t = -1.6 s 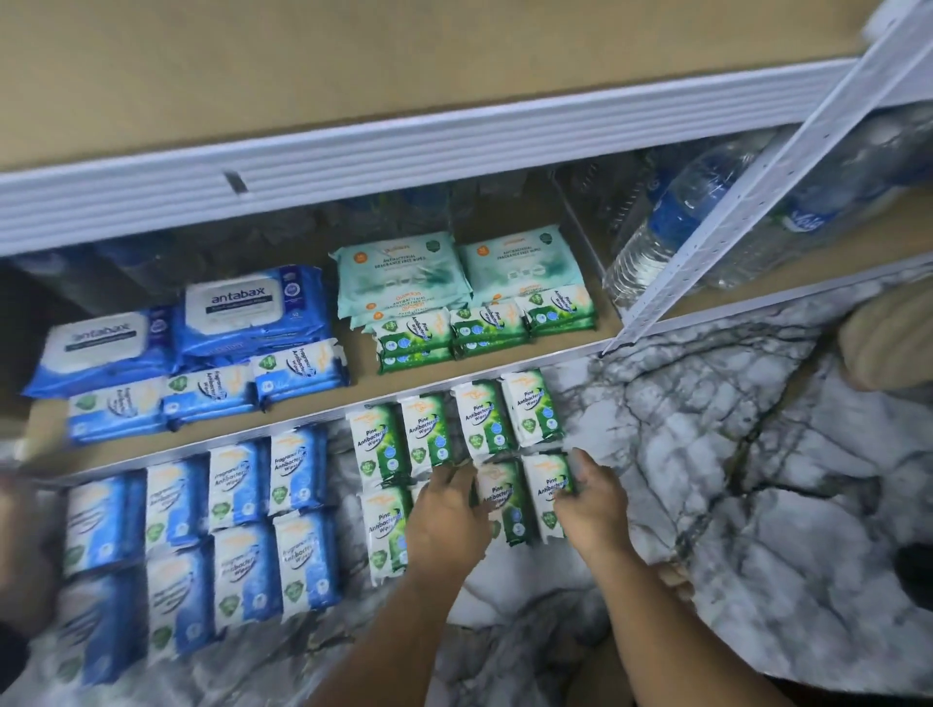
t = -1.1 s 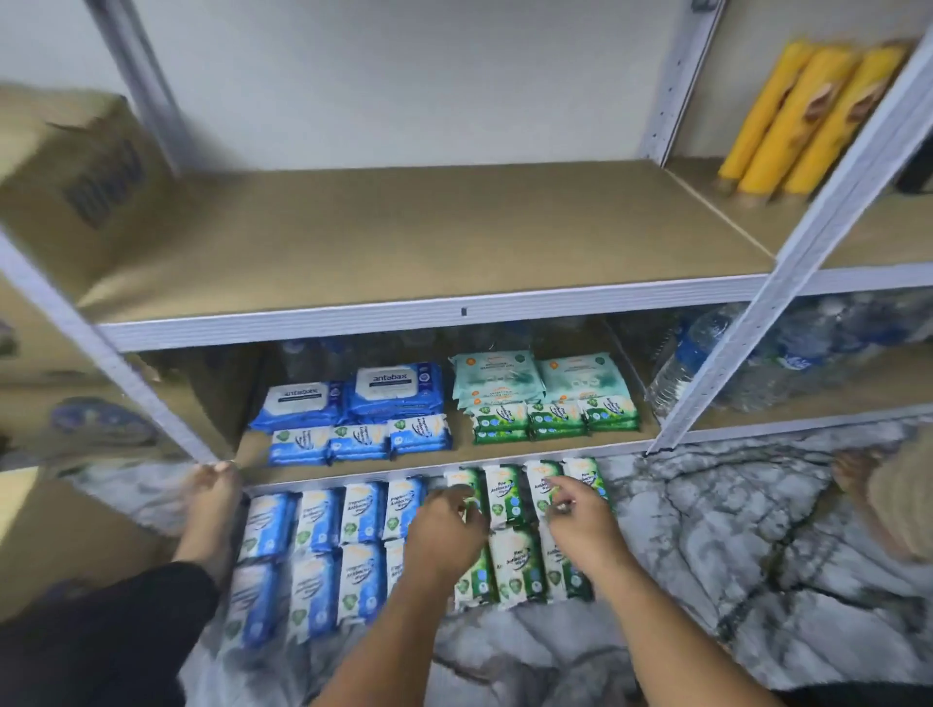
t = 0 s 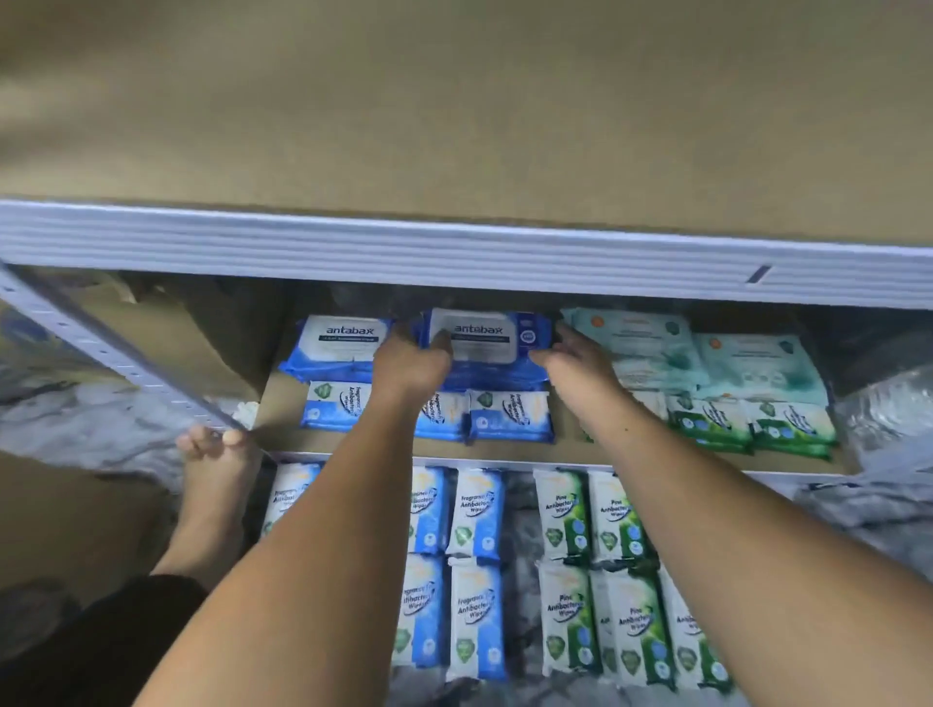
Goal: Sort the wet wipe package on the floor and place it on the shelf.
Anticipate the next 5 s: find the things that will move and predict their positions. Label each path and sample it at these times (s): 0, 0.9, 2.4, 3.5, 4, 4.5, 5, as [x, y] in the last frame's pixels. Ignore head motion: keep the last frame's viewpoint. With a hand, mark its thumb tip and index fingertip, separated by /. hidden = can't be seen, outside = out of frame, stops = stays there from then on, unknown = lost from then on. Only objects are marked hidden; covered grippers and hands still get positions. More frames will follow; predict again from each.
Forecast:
tall stack of large blue Antabax wipes: [485, 344] [487, 341] [547, 489] outside outside outside outside
left hand: [443, 329]/[423, 317] [465, 339]/[431, 321] [513, 522]/[439, 401] unknown
right hand: [523, 353]/[537, 322] [496, 343]/[534, 323] [568, 532]/[665, 423] unknown

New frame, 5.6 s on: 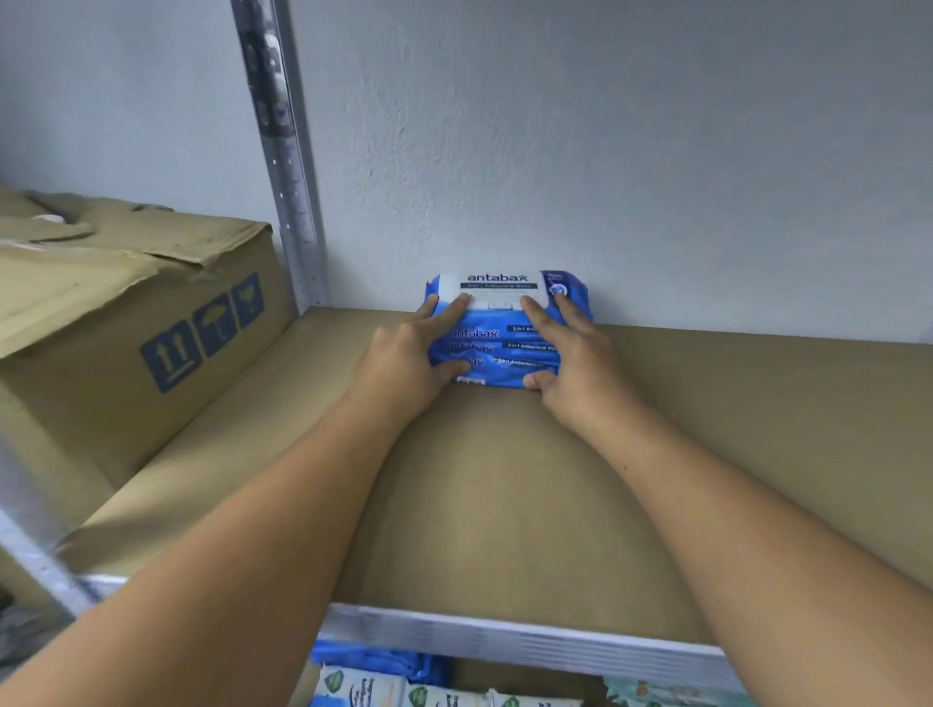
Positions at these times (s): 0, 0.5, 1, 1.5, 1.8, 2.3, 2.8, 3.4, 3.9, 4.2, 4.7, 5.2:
tall stack of large blue Antabax wipes: [503, 325] [507, 304] stops
short stack of large blue Antabax wipes: [382, 663] [382, 663] [382, 663] [382, 663] [382, 663] [382, 663] [382, 663] [374, 624] [380, 620] [377, 616] outside outside
left hand: [469, 361]/[465, 289] [469, 349]/[468, 278] [472, 337]/[466, 276] [464, 326]/[448, 272] [437, 394]/[432, 319] outside outside/[291, 684] [329, 613]/[324, 605] [360, 619]/[336, 599] [358, 613]/[338, 578] outside outside
right hand: [528, 380]/[527, 298] [548, 353]/[545, 273] [552, 345]/[551, 270] [559, 359]/[569, 264] [556, 435]/[540, 366] outside outside [420, 634]/[425, 616] [428, 637]/[417, 602] [430, 619]/[427, 576] outside outside

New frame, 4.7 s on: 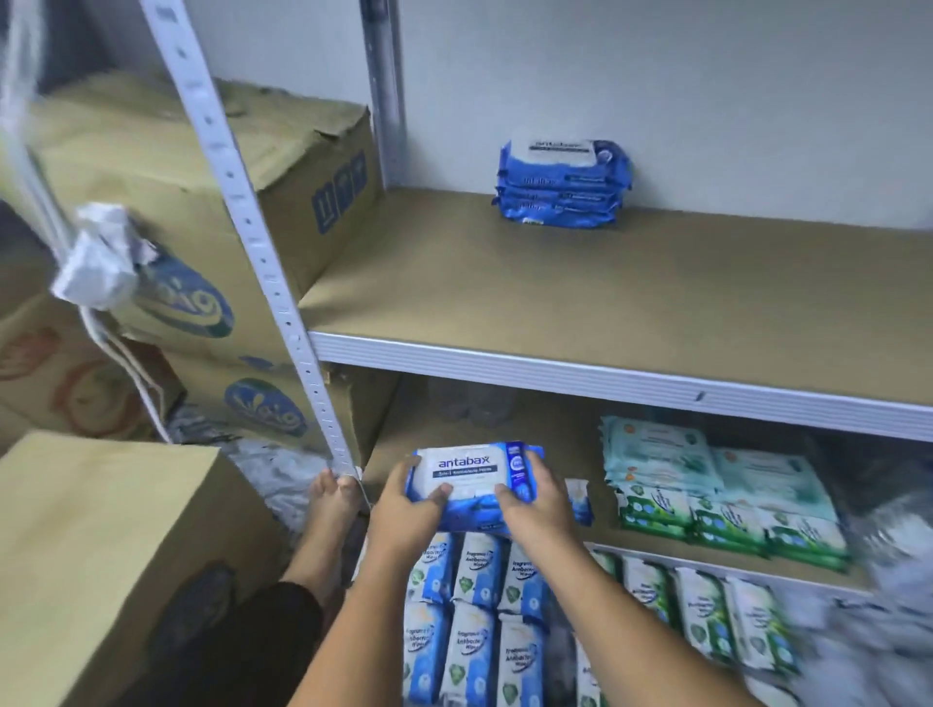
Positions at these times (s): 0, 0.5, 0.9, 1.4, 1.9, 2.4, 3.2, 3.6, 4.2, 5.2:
short stack of large blue Antabax wipes: [472, 481] [564, 465] [626, 295] [554, 273] [557, 280] [532, 282] [436, 201] [450, 184] stops
left hand: [449, 485]/[426, 464] [522, 455]/[472, 408] [588, 277]/[521, 232] [525, 264]/[490, 239] [540, 299]/[509, 248] [508, 352]/[514, 295] [395, 224]/[405, 191] [412, 208]/[429, 172] [418, 210]/[420, 179] [455, 611]/[467, 582]
right hand: [495, 484]/[519, 448] [617, 468]/[641, 416] [693, 290]/[714, 237] [587, 267]/[614, 231] [593, 299]/[601, 257] [582, 337]/[569, 277] [463, 222]/[455, 183] [487, 202]/[473, 164] [486, 229]/[477, 195] [559, 634]/[556, 606]

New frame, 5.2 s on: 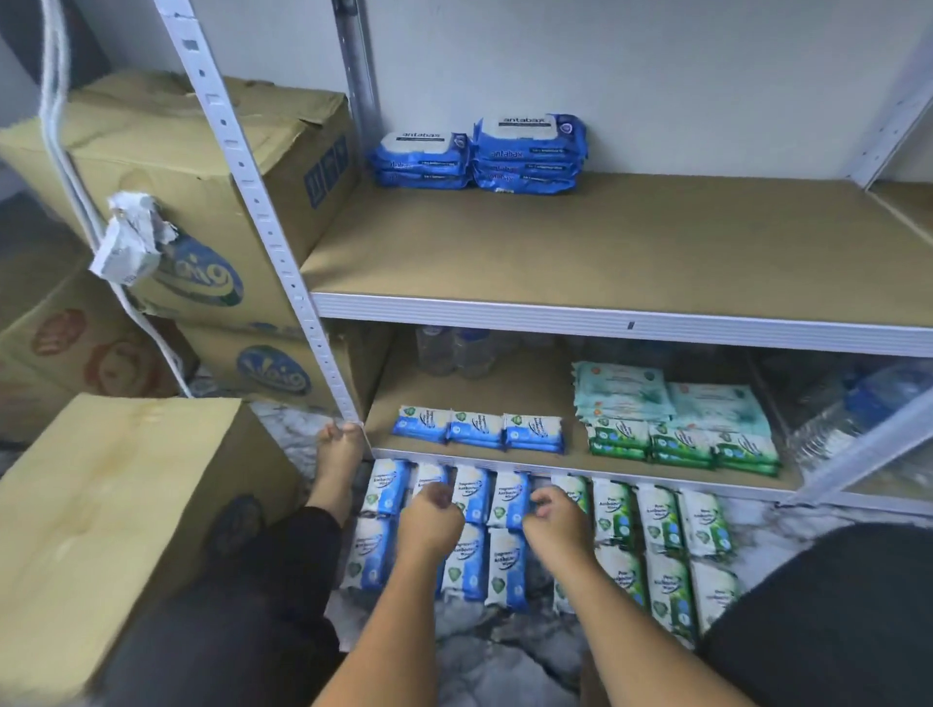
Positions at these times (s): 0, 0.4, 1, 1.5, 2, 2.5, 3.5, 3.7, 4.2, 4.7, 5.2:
pair of small blue-white wipe packs: [506, 568] [506, 568] [503, 565] [515, 571] [530, 478] [540, 277] [505, 241] [503, 246] [443, 225] [407, 193] [407, 193]
pair of small blue-white wipe packs: [465, 561] [465, 561] [469, 552] [476, 563] [477, 475] [457, 292] [443, 246] [442, 246] [393, 224] [369, 189] [369, 187]
left hand: [446, 510]/[456, 490] [462, 562]/[461, 554] [458, 558]/[458, 556] [473, 557]/[470, 561] [481, 468]/[481, 458] [453, 261]/[454, 277] [444, 228]/[430, 207] [436, 287]/[452, 248] [389, 257]/[402, 232] [362, 224]/[373, 198] [367, 217]/[370, 194]
right hand: [529, 522]/[527, 502] [526, 552]/[529, 535] [506, 558]/[514, 567] [513, 560]/[519, 561] [526, 463]/[534, 462] [538, 258]/[542, 268] [506, 263]/[500, 226] [511, 278]/[494, 239] [451, 259]/[435, 225] [411, 227]/[399, 193] [413, 220]/[400, 188]

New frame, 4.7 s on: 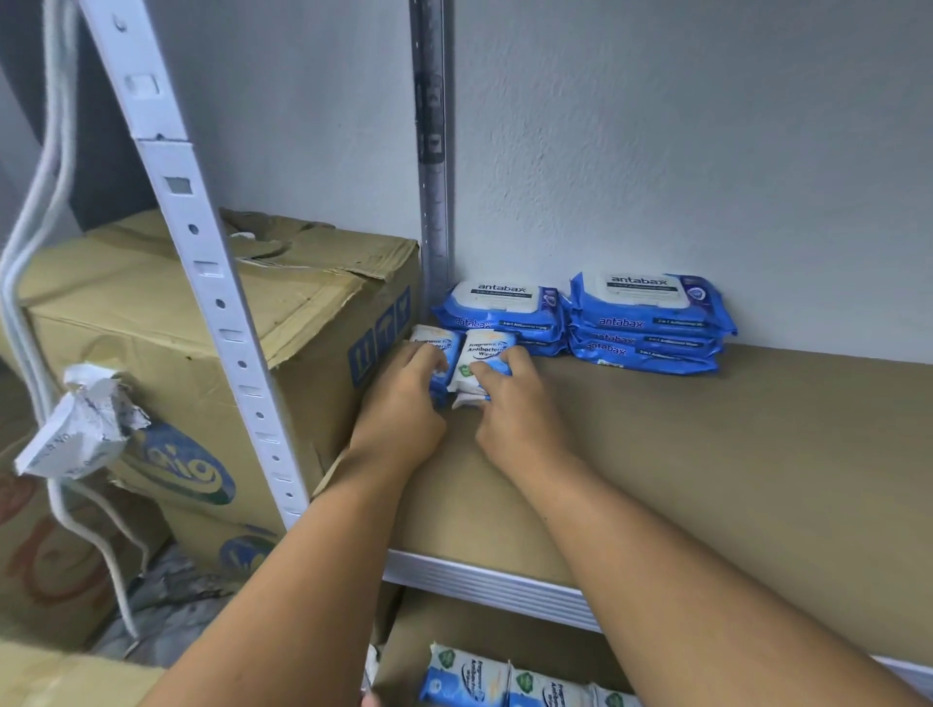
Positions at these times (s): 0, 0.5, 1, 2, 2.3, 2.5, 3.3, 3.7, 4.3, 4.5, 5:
pair of small blue-white wipe packs: outside outside outside outside outside outside outside outside [747, 621] [724, 552] [681, 538]
pair of small blue-white wipe packs: outside outside outside outside outside outside outside outside [581, 622] [593, 537] [561, 505]
left hand: [419, 410]/[439, 376] [427, 400]/[435, 369] [428, 410]/[431, 346] outside outside outside outside outside [626, 621]/[559, 590] [583, 488]/[571, 535] [533, 478]/[520, 512]
right hand: [486, 414]/[472, 366] [488, 405]/[475, 359] [495, 414]/[496, 368] outside outside outside outside outside [719, 600]/[730, 617] [696, 515]/[739, 561] [671, 502]/[716, 527]

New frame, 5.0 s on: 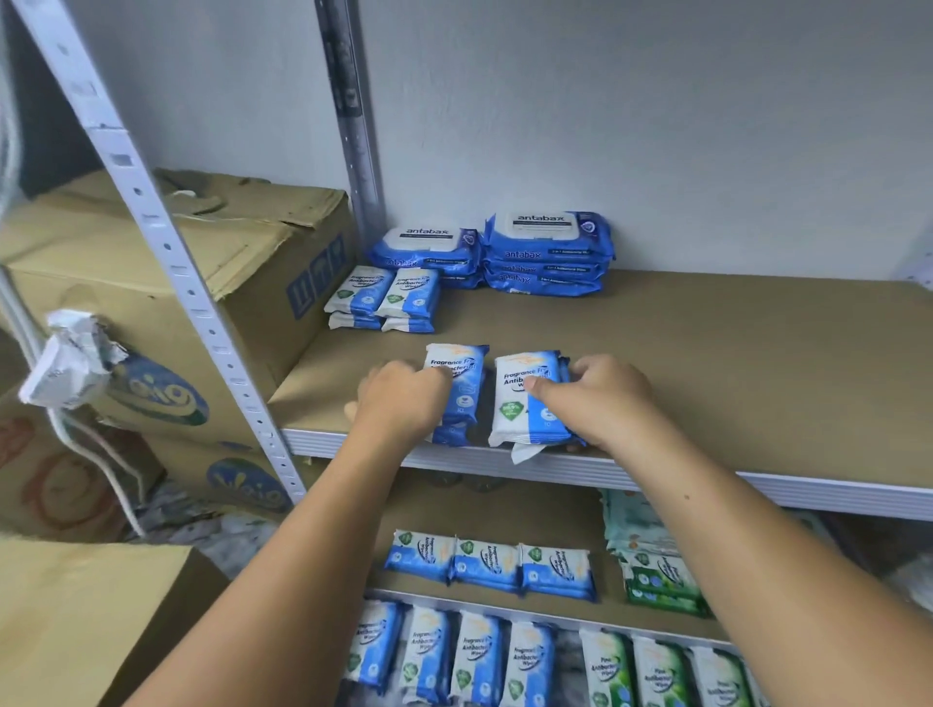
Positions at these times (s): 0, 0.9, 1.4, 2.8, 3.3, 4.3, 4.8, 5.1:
pair of small blue-white wipe packs: [531, 399] [546, 405] [530, 353] [504, 303] [509, 308] [509, 308] hidden hidden
pair of small blue-white wipe packs: [455, 389] [450, 392] [466, 350] [457, 301] [457, 308] [457, 308] hidden hidden
pair of small blue-white wipe packs: [478, 657] [478, 657] [478, 657] [478, 657] [478, 657] [478, 657] [481, 660] [489, 674]
left hand: [434, 372]/[426, 398] [436, 433]/[446, 398] [456, 388]/[473, 348] [430, 350]/[437, 304] [409, 500]/[427, 457] [470, 669]/[466, 643] [474, 659]/[463, 632] [485, 672]/[484, 676]
right hand: [527, 378]/[561, 393] [545, 445]/[536, 385] [524, 389]/[525, 351] [524, 359]/[516, 308] [622, 471]/[596, 415] [562, 641]/[555, 644] [532, 656]/[545, 662] [531, 673]/[536, 683]

